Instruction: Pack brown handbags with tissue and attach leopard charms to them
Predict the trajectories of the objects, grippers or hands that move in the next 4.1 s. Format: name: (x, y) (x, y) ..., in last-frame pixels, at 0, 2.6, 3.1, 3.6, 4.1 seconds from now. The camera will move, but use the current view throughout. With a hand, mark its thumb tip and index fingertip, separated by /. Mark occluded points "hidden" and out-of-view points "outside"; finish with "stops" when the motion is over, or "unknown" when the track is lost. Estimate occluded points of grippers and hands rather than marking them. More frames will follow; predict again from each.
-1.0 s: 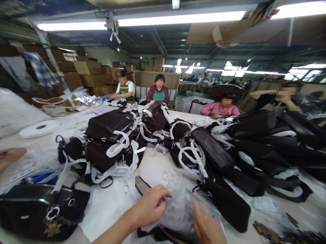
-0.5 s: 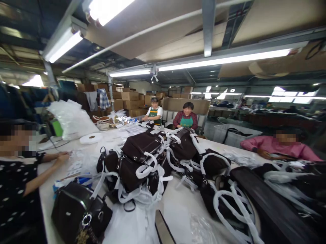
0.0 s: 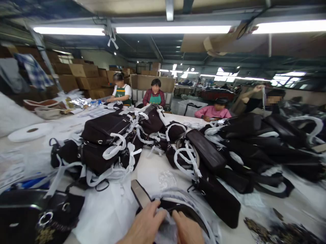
dark brown handbag: (171, 217) (172, 235) (181, 237) (181, 207) (179, 209)
clear plastic stuffing: (169, 225) hidden (180, 211) (183, 201) (188, 203)
left hand: outside/(164, 214) outside (165, 206)/(164, 209) (164, 188)/(162, 192) (178, 217)/(189, 196)

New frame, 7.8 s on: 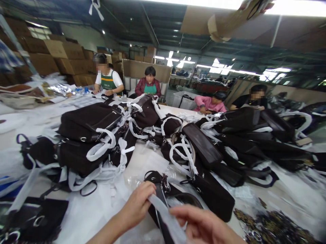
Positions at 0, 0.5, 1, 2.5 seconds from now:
dark brown handbag: (169, 209) (172, 209) (174, 209) (177, 219)
clear plastic stuffing: (174, 205) (182, 206) (187, 207) (197, 216)

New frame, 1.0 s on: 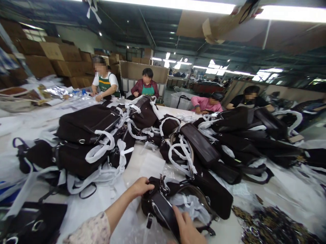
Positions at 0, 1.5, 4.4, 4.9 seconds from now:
dark brown handbag: (173, 209) (176, 217) (167, 218) (168, 219)
clear plastic stuffing: (186, 205) (195, 213) (181, 222) (182, 223)
left hand: (152, 186)/(151, 186) (154, 197)/(155, 201) (169, 202)/(170, 209) (171, 205)/(173, 211)
right hand: (178, 238)/(173, 212) (167, 211)/(162, 201) (185, 229)/(179, 231) (206, 224)/(202, 225)

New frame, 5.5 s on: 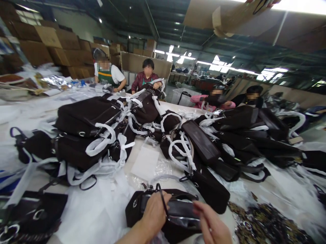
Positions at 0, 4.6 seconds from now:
dark brown handbag: (163, 216) (186, 238)
left hand: (165, 208)/(173, 203) (177, 174)/(174, 180)
right hand: (200, 214)/(194, 202) (201, 213)/(190, 181)

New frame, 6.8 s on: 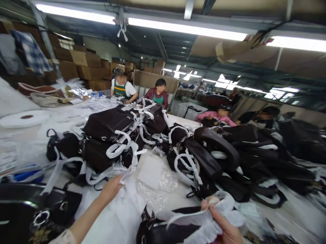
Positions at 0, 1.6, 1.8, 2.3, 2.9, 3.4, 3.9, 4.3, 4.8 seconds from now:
dark brown handbag: (176, 229) (204, 227) (209, 228) (212, 212) hidden hidden hidden hidden hidden
white tissue tie strip: (124, 183) (184, 210) (204, 193) (214, 186) (222, 189) (220, 193) (217, 194) (211, 192) (214, 193)
left hand: (123, 182)/(126, 176) (204, 200)/(202, 196) (213, 218)/(209, 209) (218, 191)/(209, 172) (222, 187)/(222, 189) (215, 192)/(224, 196) (209, 192)/(219, 200) (201, 187)/(210, 195) (205, 194)/(215, 200)

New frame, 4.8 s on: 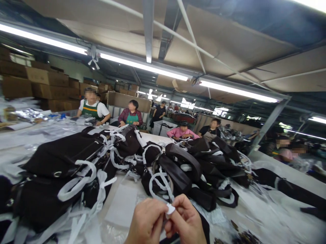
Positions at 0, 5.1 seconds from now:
white tissue tie strip: (170, 211) (88, 172)

